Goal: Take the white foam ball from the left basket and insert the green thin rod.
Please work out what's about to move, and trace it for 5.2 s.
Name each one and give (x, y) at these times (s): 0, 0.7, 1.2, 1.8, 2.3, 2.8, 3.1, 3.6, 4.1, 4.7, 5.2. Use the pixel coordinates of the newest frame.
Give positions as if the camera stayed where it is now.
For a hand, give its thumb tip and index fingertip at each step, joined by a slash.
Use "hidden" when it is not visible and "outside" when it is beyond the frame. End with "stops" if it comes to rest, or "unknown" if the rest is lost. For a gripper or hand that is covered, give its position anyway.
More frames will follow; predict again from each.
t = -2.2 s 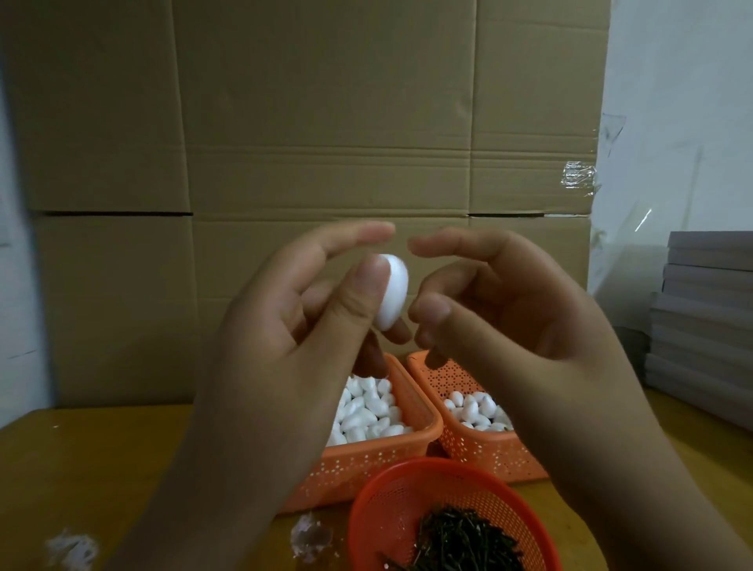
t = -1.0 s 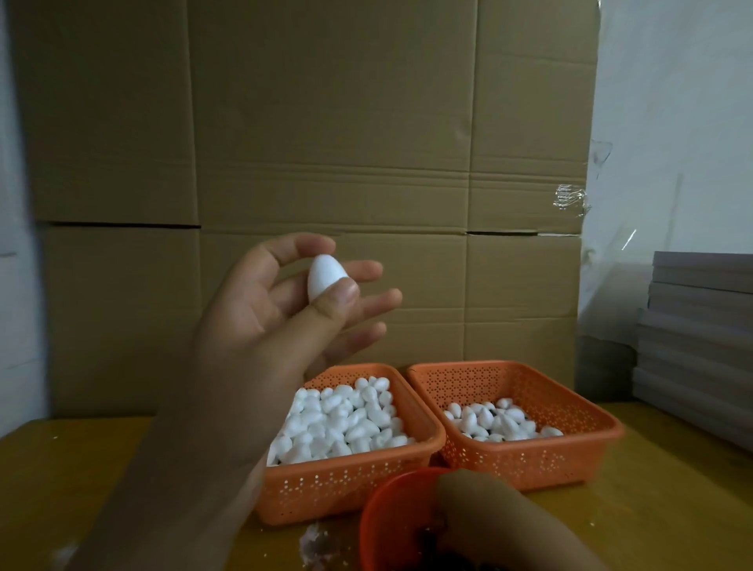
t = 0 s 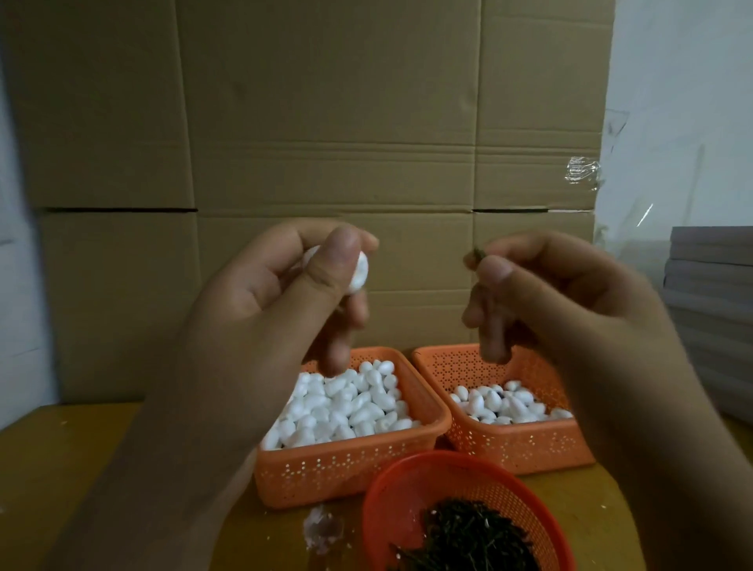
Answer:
white foam ball: (354, 271) (374, 288) (370, 289) (382, 287) (361, 287) (374, 284) (392, 288) (416, 295) (380, 269) (382, 290) (379, 298)
thin green rod: (479, 255) (553, 236) (531, 242) (514, 250) (497, 259) (457, 299) (474, 284) (494, 272) (489, 275) (471, 285) hidden
left hand: (366, 241)/(387, 252) (382, 243)/(421, 289) (379, 261)/(379, 295) (383, 271)/(399, 246) (416, 278)/(372, 262) (421, 286)/(405, 268) (434, 294)/(414, 265) (407, 291)/(426, 262) (372, 301)/(366, 264) (407, 315)/(397, 258) (440, 307)/(403, 275)
right hand: (484, 274)/(474, 270) (560, 243)/(537, 242) (546, 250)/(519, 248) (531, 268)/(495, 259) (514, 277)/(484, 271) (464, 298)/(442, 308) (484, 281)/(460, 289) (496, 266)/(474, 278) (503, 275)/(465, 280) (479, 282)/(444, 288) (457, 298)/(434, 294)

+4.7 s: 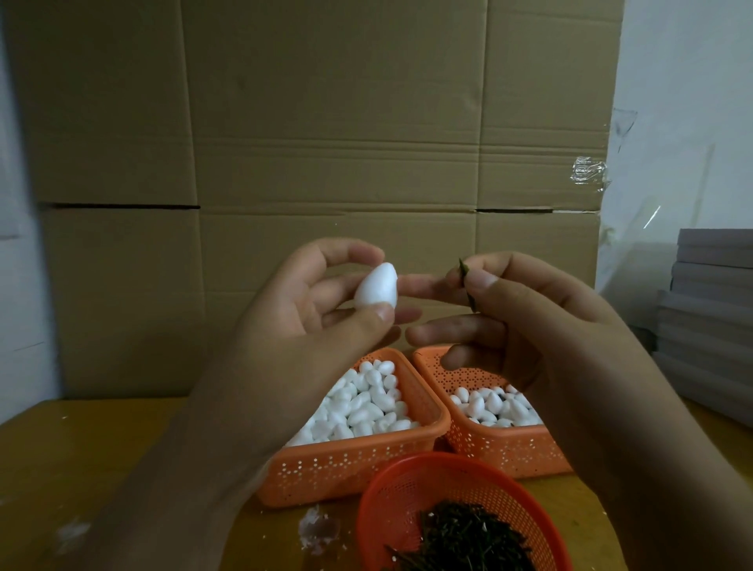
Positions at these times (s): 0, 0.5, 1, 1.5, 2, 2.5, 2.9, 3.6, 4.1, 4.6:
white foam ball: (378, 288) (374, 296) (366, 297) (335, 302) (351, 288) (355, 300) (359, 301) (379, 305) (388, 305) (392, 312)
thin green rod: (467, 285) hidden hidden hidden hidden hidden (433, 272) (408, 301) (406, 305) (410, 313)
left hand: (402, 315)/(394, 257) (435, 307)/(398, 274) (407, 326)/(394, 291) (374, 287)/(396, 279) (363, 303)/(382, 244) (418, 292)/(392, 296) (399, 304)/(368, 287) (388, 319)/(396, 280) (390, 312)/(404, 259) (416, 314)/(406, 261)
right hand: (476, 282)/(440, 288) (453, 298)/(430, 293) (442, 305)/(410, 303) (436, 306)/(408, 301) (433, 310)/(404, 304) (424, 309)/(395, 310) (450, 291)/(446, 272) (422, 298)/(415, 283) (430, 303)/(399, 294) (413, 312)/(432, 304)

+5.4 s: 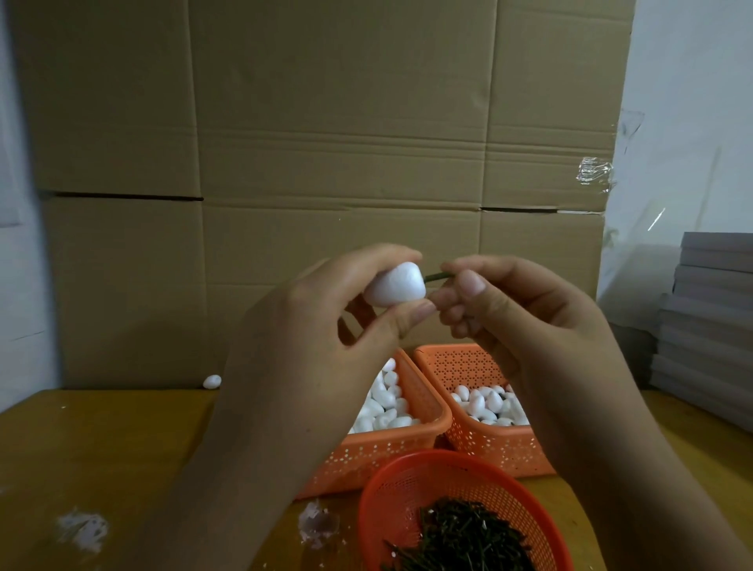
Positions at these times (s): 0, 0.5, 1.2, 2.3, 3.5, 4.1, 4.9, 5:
white foam ball: (397, 285) (401, 290) (410, 301) (409, 276) (435, 286) (426, 291) (413, 298) (411, 298)
thin green rod: (439, 277) (437, 285) (436, 295) (410, 324) (405, 286) hidden hidden hidden
left hand: (437, 310)/(430, 250) (433, 313)/(436, 255) (430, 319)/(433, 278) (429, 297)/(435, 251) (410, 295)/(418, 292) (399, 282)/(406, 290) (409, 282)/(425, 278) (410, 282)/(426, 278)
right hand: (472, 288)/(440, 275) (462, 292)/(443, 291) (445, 297)/(437, 303) (439, 281)/(424, 282) (461, 295)/(432, 278) (435, 314)/(428, 271) (423, 320)/(398, 286) (420, 323)/(394, 287)

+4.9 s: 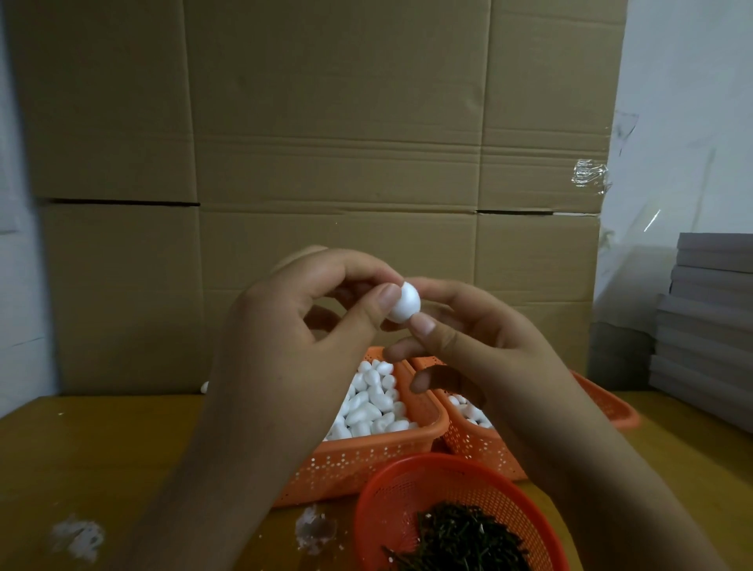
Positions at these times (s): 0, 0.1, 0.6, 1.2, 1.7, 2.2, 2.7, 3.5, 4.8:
white foam ball: (405, 303) (403, 303) (414, 291) (412, 289) (453, 351) hidden hidden hidden hidden
white foam ball: hidden hidden hidden hidden hidden hidden hidden (403, 343) (425, 326)
left hand: (400, 288)/(415, 283) (400, 288)/(416, 283) (389, 292)/(414, 312) (418, 322)/(433, 350) (371, 346)/(373, 361) (358, 371)/(356, 377) (355, 339)/(360, 351) (432, 371)/(430, 323) (439, 340)/(433, 303)
right hand: (415, 325)/(390, 291) (412, 328)/(387, 292) (402, 313)/(409, 267) (423, 312)/(410, 276) (442, 352)/(449, 364) (469, 375)/(455, 361) (391, 427)/(384, 399) (410, 331)/(373, 350) (442, 321)/(403, 309)

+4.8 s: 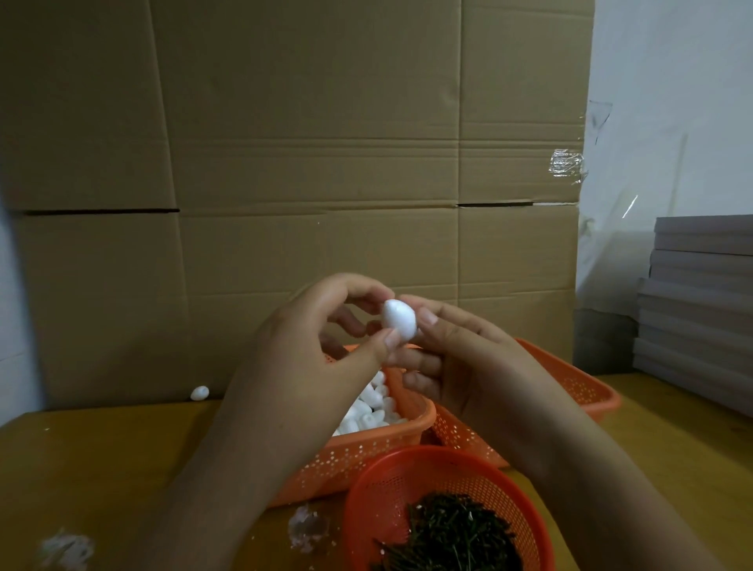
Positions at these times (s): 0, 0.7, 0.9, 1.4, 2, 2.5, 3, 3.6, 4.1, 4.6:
white foam ball: (399, 320) (383, 319) (389, 324) (388, 315) (387, 322) (393, 315) (400, 302) (396, 318) (389, 315) (397, 314)
left hand: (411, 334)/(404, 298) (410, 340)/(408, 300) (414, 336)/(419, 292) (403, 337)/(403, 303) (413, 335)/(418, 296) (408, 337)/(429, 294) (411, 332)/(403, 256) (399, 337)/(413, 306) (403, 334)/(423, 291) (389, 315)/(396, 296)
right hand: (416, 315)/(380, 305) (389, 324)/(355, 321) (401, 321)/(371, 326) (405, 316)/(362, 310) (403, 310)/(360, 316) (411, 300)/(369, 310) (416, 322)/(398, 282) (404, 334)/(396, 279) (402, 317)/(387, 295) (380, 340)/(379, 296)

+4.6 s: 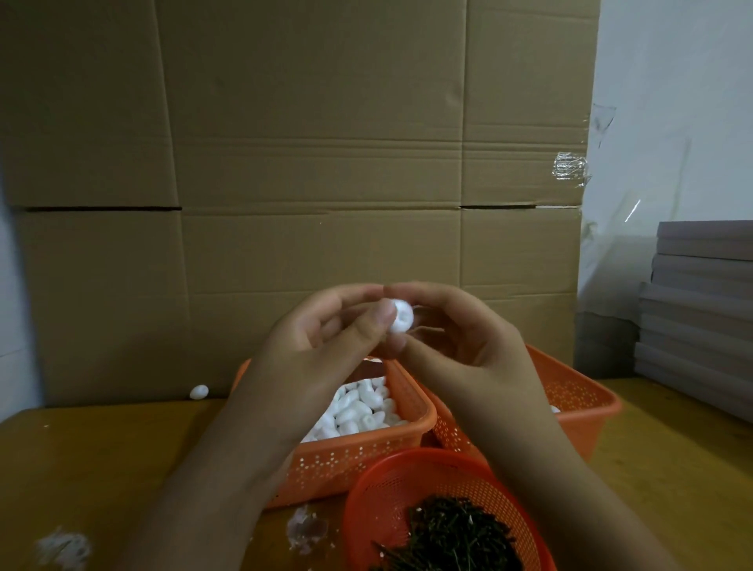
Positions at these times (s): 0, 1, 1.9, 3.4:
white foam ball: (400, 316) (372, 324) (358, 310) (365, 309)
left hand: (393, 316)/(400, 297) (371, 303)/(378, 302) (352, 287)/(393, 278) (384, 297)/(385, 305)
right hand: (383, 341)/(383, 296) (418, 522)/(421, 487) (403, 500)/(404, 487) (399, 506)/(392, 480)

